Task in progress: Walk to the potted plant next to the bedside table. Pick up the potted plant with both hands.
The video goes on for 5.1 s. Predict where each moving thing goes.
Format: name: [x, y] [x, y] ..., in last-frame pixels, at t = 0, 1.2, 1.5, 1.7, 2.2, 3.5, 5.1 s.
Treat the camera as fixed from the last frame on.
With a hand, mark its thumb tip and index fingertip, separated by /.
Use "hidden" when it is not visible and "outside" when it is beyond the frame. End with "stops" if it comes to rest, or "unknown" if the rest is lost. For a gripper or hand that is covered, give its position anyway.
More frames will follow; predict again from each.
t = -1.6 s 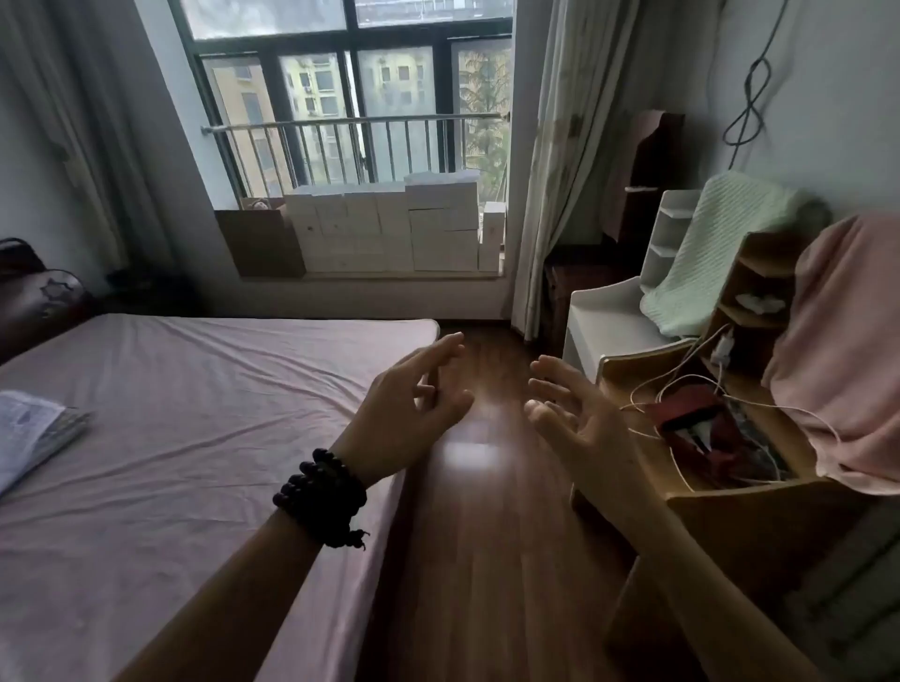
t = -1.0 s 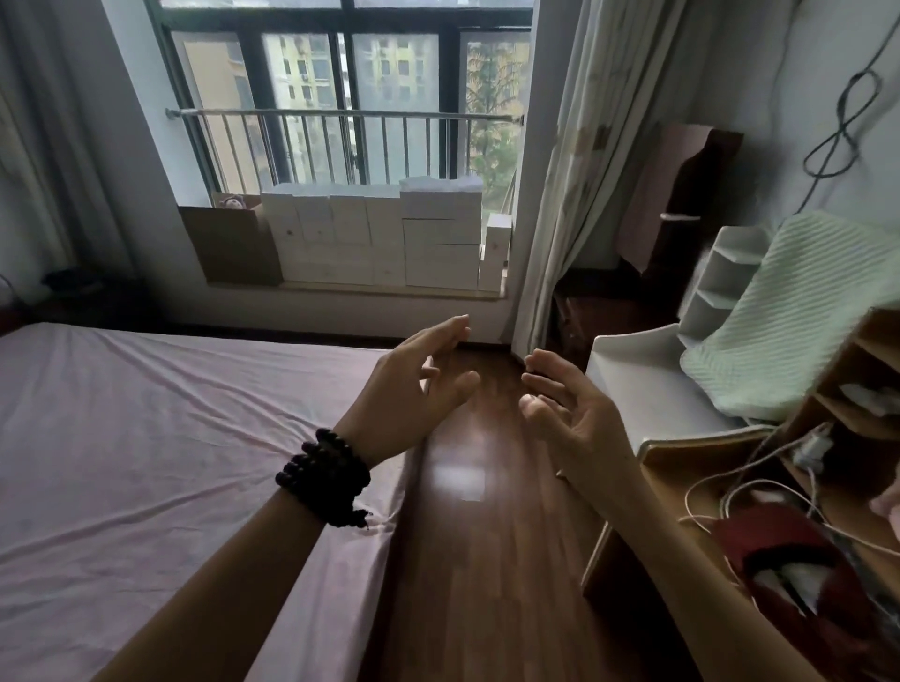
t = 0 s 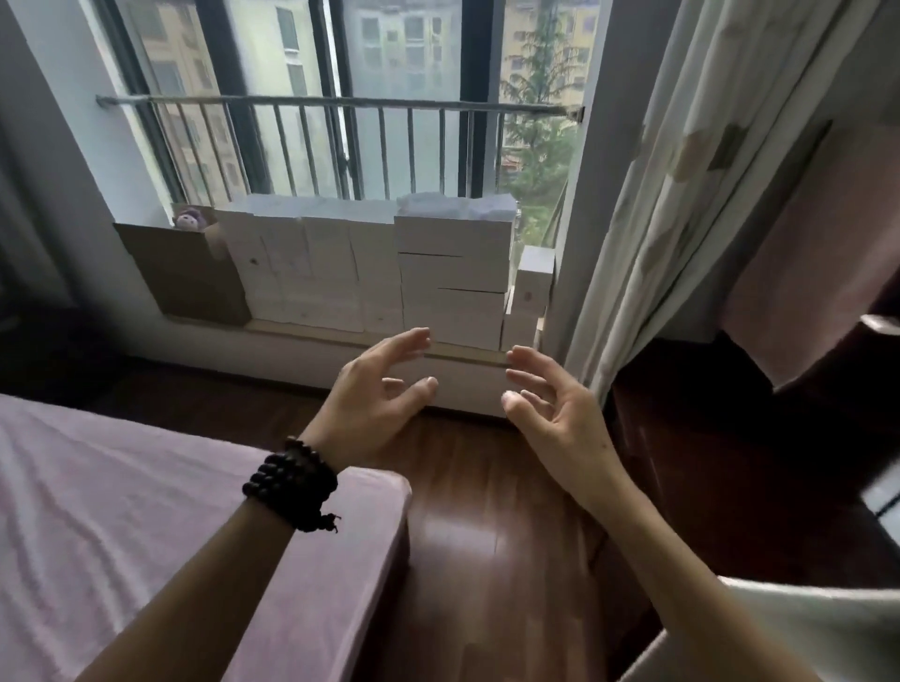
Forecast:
left hand: [432, 380]/[427, 327] [345, 198]/[333, 180] [293, 190]/[279, 175] [252, 189]/[237, 176] [155, 178]/[136, 169] outside outside
right hand: [505, 394]/[511, 346] [366, 193]/[358, 182] [312, 186]/[303, 177] [271, 184]/[260, 175] [172, 171]/[159, 165] outside outside

